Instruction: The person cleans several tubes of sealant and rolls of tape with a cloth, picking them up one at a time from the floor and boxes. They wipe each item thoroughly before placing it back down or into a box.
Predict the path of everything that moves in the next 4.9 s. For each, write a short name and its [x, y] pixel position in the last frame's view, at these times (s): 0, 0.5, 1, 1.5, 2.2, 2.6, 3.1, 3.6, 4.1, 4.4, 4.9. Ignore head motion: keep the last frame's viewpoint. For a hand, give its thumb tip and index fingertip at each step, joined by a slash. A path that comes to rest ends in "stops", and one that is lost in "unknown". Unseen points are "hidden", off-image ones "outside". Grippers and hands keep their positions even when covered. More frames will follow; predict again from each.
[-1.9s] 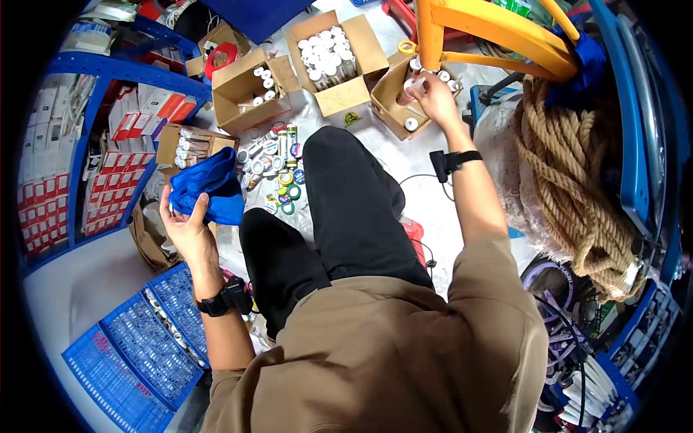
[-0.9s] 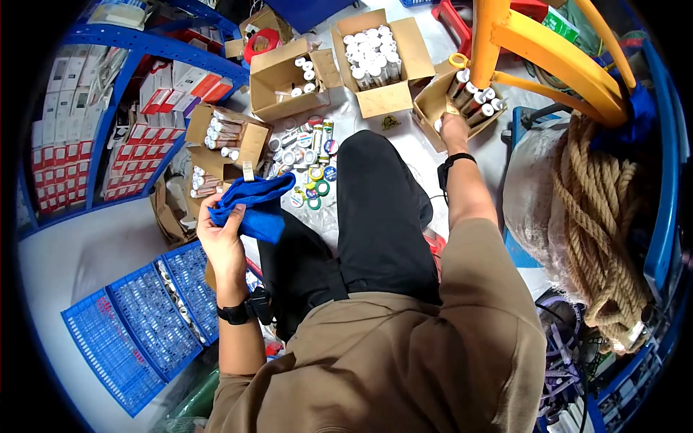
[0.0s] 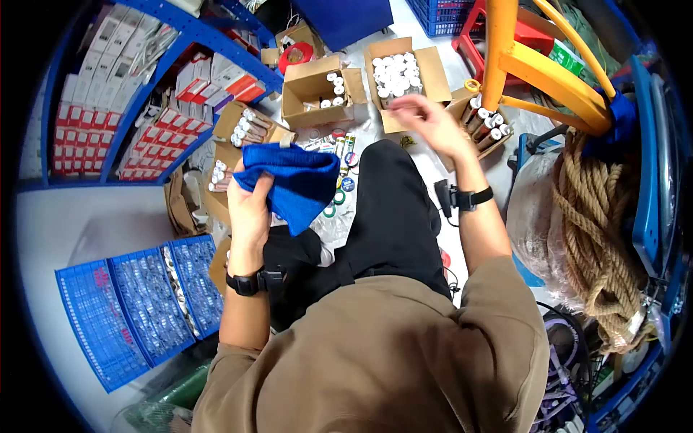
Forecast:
blue cloth: [290, 182] [185, 226] [166, 190] [233, 177] [228, 184] [226, 181] [203, 170] [204, 163] [204, 162] [217, 163] [211, 177]
left hand: [270, 169]/[267, 147] [186, 245]/[172, 216] [147, 203]/[151, 185] [227, 175]/[233, 172] [228, 183]/[230, 182] [226, 182]/[228, 181] [201, 172]/[207, 161] [198, 174]/[206, 155] [196, 171]/[204, 152] [205, 163]/[216, 146] [191, 173]/[200, 157]
right hand: [397, 116]/[393, 101] [158, 211]/[162, 196] [182, 144]/[188, 143] [285, 181]/[287, 170] [282, 193]/[282, 183] [260, 192]/[265, 183] [221, 177]/[213, 165] [214, 177]/[194, 166] [217, 179]/[202, 157] [223, 169]/[205, 153] [204, 187]/[186, 177]

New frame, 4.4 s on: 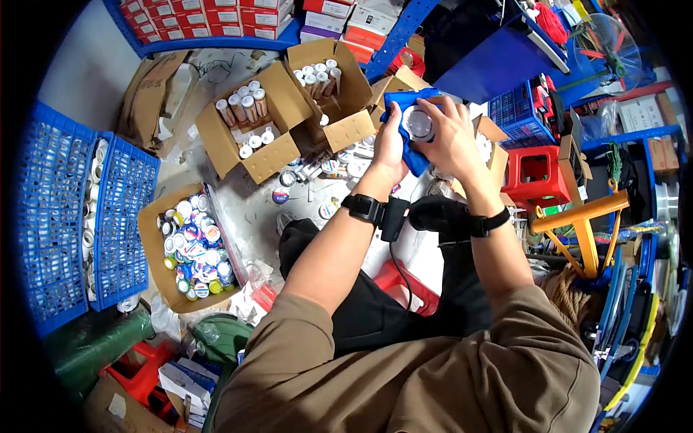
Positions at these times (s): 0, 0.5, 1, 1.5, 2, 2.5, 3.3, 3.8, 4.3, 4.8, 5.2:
blue cloth: [403, 117] [419, 135] [327, 136] [261, 139] [226, 155] [242, 143] [342, 96] [361, 105] [355, 109] [376, 132] [347, 128]
white tape roll with red and blue label: [418, 123] [411, 123] [350, 178] hidden hidden hidden hidden hidden hidden hidden hidden
dark tape roll with blue and red label: hidden hidden hidden hidden hidden hidden hidden [364, 117] [370, 114] [385, 117] [357, 114]
left hand: [390, 99]/[420, 99] [388, 94]/[422, 95] [304, 116]/[324, 114] [239, 133]/[249, 123] [206, 150]/[214, 134] [226, 143]/[229, 134] [335, 101]/[338, 90] [339, 95]/[364, 92] [332, 95]/[349, 92] [366, 100]/[372, 111] [315, 95]/[340, 118]
right hand: [423, 139]/[424, 98] [413, 141]/[412, 100] [337, 181]/[345, 170] [231, 224]/[234, 207] [314, 203]/[316, 190] [309, 163]/[306, 152] [334, 135]/[342, 108] [373, 137]/[366, 97] [372, 126]/[378, 101] [385, 119]/[387, 101] [353, 132]/[362, 108]

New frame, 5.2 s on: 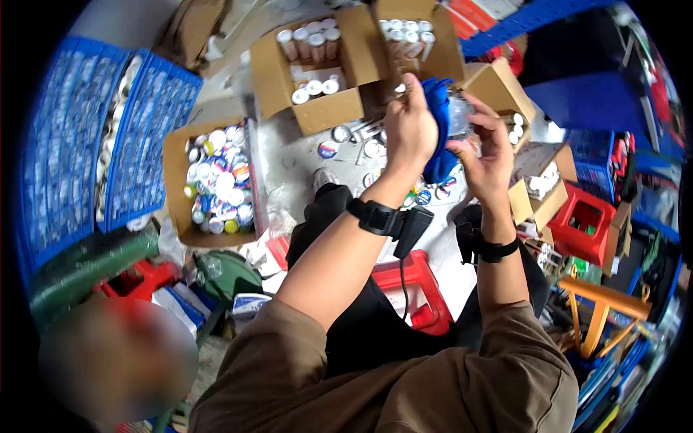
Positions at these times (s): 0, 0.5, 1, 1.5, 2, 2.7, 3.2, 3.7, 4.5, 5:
blue cloth: [437, 128] [408, 108] [355, 102] [354, 92] [366, 86] [433, 125] [470, 140] [449, 150] [417, 124] [317, 79]
dark tape roll with blue and red label: [458, 117] [312, 169] hidden hidden hidden hidden hidden hidden hidden hidden
tape roll with blue, red and white label: [328, 148] [328, 148] [328, 148] [323, 150] hidden hidden [487, 120] [466, 136] [443, 123] [385, 96]
left hand: [411, 71]/[432, 108] [399, 98]/[388, 89] [350, 107]/[342, 87] [369, 129]/[333, 83] [370, 108]/[348, 74] [425, 108]/[436, 94] [483, 119]/[478, 97] [442, 100]/[454, 105] [390, 73]/[402, 107] [321, 80]/[312, 92]
right hand: [446, 140]/[467, 113] [313, 155]/[319, 165] [321, 163]/[319, 150] [331, 157]/[319, 154] [372, 122]/[358, 121] [430, 188]/[429, 146] [463, 152]/[497, 121] [460, 163]/[478, 119] [441, 138]/[449, 106] [381, 109]/[376, 107]

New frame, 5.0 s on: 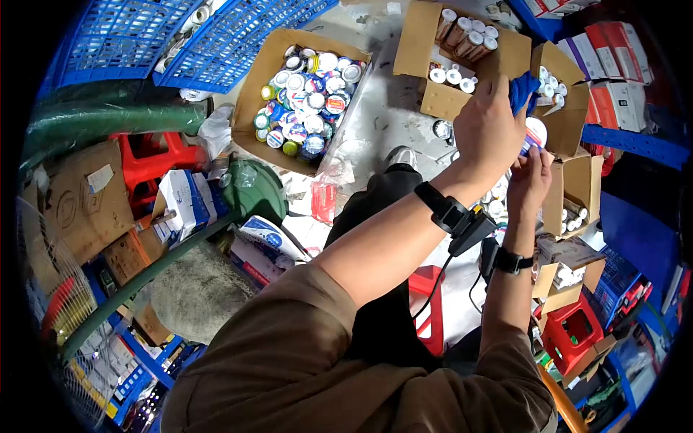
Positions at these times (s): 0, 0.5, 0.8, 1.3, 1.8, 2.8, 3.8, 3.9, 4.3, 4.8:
blue cloth: [523, 91] [532, 98] [521, 94] [536, 150] [545, 171] [591, 216] [579, 201] [575, 203] [553, 149] [542, 130]
tape roll with blue, red and white label: [533, 135] [333, 142] hidden hidden hidden hidden hidden hidden hidden hidden
wide white tape roll: hidden hidden hidden hidden hidden [597, 238] [569, 231] [587, 226] [447, 154] hidden
left hand: [528, 96]/[508, 96] [530, 106]/[512, 91] [533, 106]/[514, 91] [534, 170]/[533, 130] [535, 182]/[546, 146] [592, 209]/[593, 210] [584, 193]/[584, 201] [581, 197]/[578, 204] [557, 144]/[554, 157] [541, 109]/[549, 119]
right hand: [528, 145]/[524, 139] [385, 147]/[382, 134] [445, 182]/[451, 176] [491, 192]/[506, 185] [495, 179]/[508, 176] [578, 239]/[608, 239] [557, 235]/[591, 217] [572, 224]/[603, 218] [450, 155]/[454, 141] [419, 146]/[426, 129]

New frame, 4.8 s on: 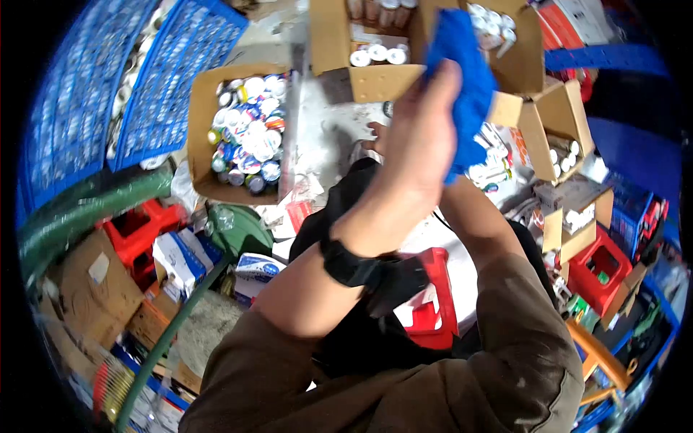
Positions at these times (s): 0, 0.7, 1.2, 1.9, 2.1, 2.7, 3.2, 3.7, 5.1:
blue cloth: [460, 87] [415, 98] [422, 92] [549, 142] [549, 147] [564, 173] [512, 152] [480, 124] [481, 100]
blue tape roll with printed label: hidden hidden [419, 92] [485, 159] [526, 215] [558, 204] [531, 128] [273, 133] hidden
black tape roll with blue and red label: [390, 108] [390, 108] [390, 108] [390, 108] [390, 108] [390, 108] [390, 108] [390, 108] [461, 130]
left hand: [445, 60]/[468, 66] [400, 70]/[409, 68] [413, 61]/[407, 60] [545, 137]/[545, 119] [552, 139]/[555, 128] [570, 152]/[583, 158] [510, 121]/[522, 128] [453, 82]/[480, 95] [484, 121]/[472, 104]
right hand: [364, 140]/[368, 118] [413, 99]/[416, 84] [417, 93]/[422, 87] [521, 190]/[546, 154] [518, 226]/[547, 193] [538, 222]/[589, 187] [517, 140]/[526, 126] [312, 150]/[314, 135] [488, 124]/[462, 112]

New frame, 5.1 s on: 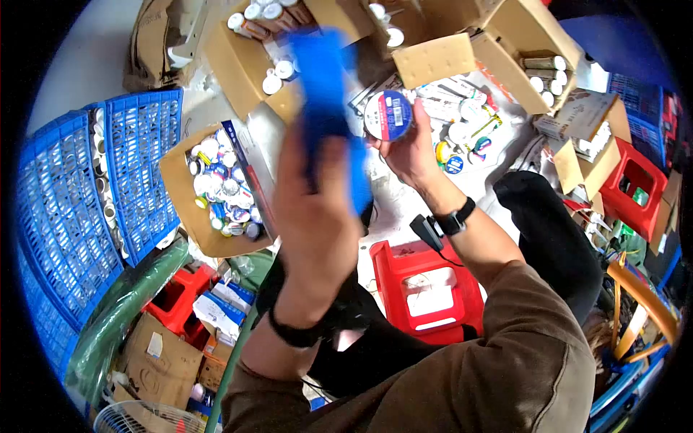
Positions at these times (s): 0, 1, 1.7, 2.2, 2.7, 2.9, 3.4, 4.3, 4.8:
blue cloth: [325, 108] [521, 253] [535, 223] [534, 162] [407, 166] [407, 182] [386, 147] [297, 155] [415, 146]
black tape roll with blue and red label: [389, 115] [548, 197] [503, 185] [467, 177] [220, 182] [178, 218] hidden hidden hidden
thin white tape roll: hidden hidden hidden hidden [383, 170] [383, 170] [383, 170] [412, 167] [473, 162]
left hand: [333, 140]/[323, 117] [568, 235]/[586, 167] [512, 154]/[500, 159] [504, 253]/[503, 196] [194, 195]/[204, 182] [194, 205]/[206, 188] [332, 159]/[330, 138] [302, 198]/[255, 137] [452, 215]/[433, 154]
right hand: [411, 96]/[375, 97] [531, 223]/[583, 193] [523, 255]/[528, 236] [539, 193]/[539, 142] [465, 156]/[416, 135] [476, 171]/[413, 149] [454, 138]/[448, 121] [391, 158]/[385, 145] [473, 151]/[441, 97]

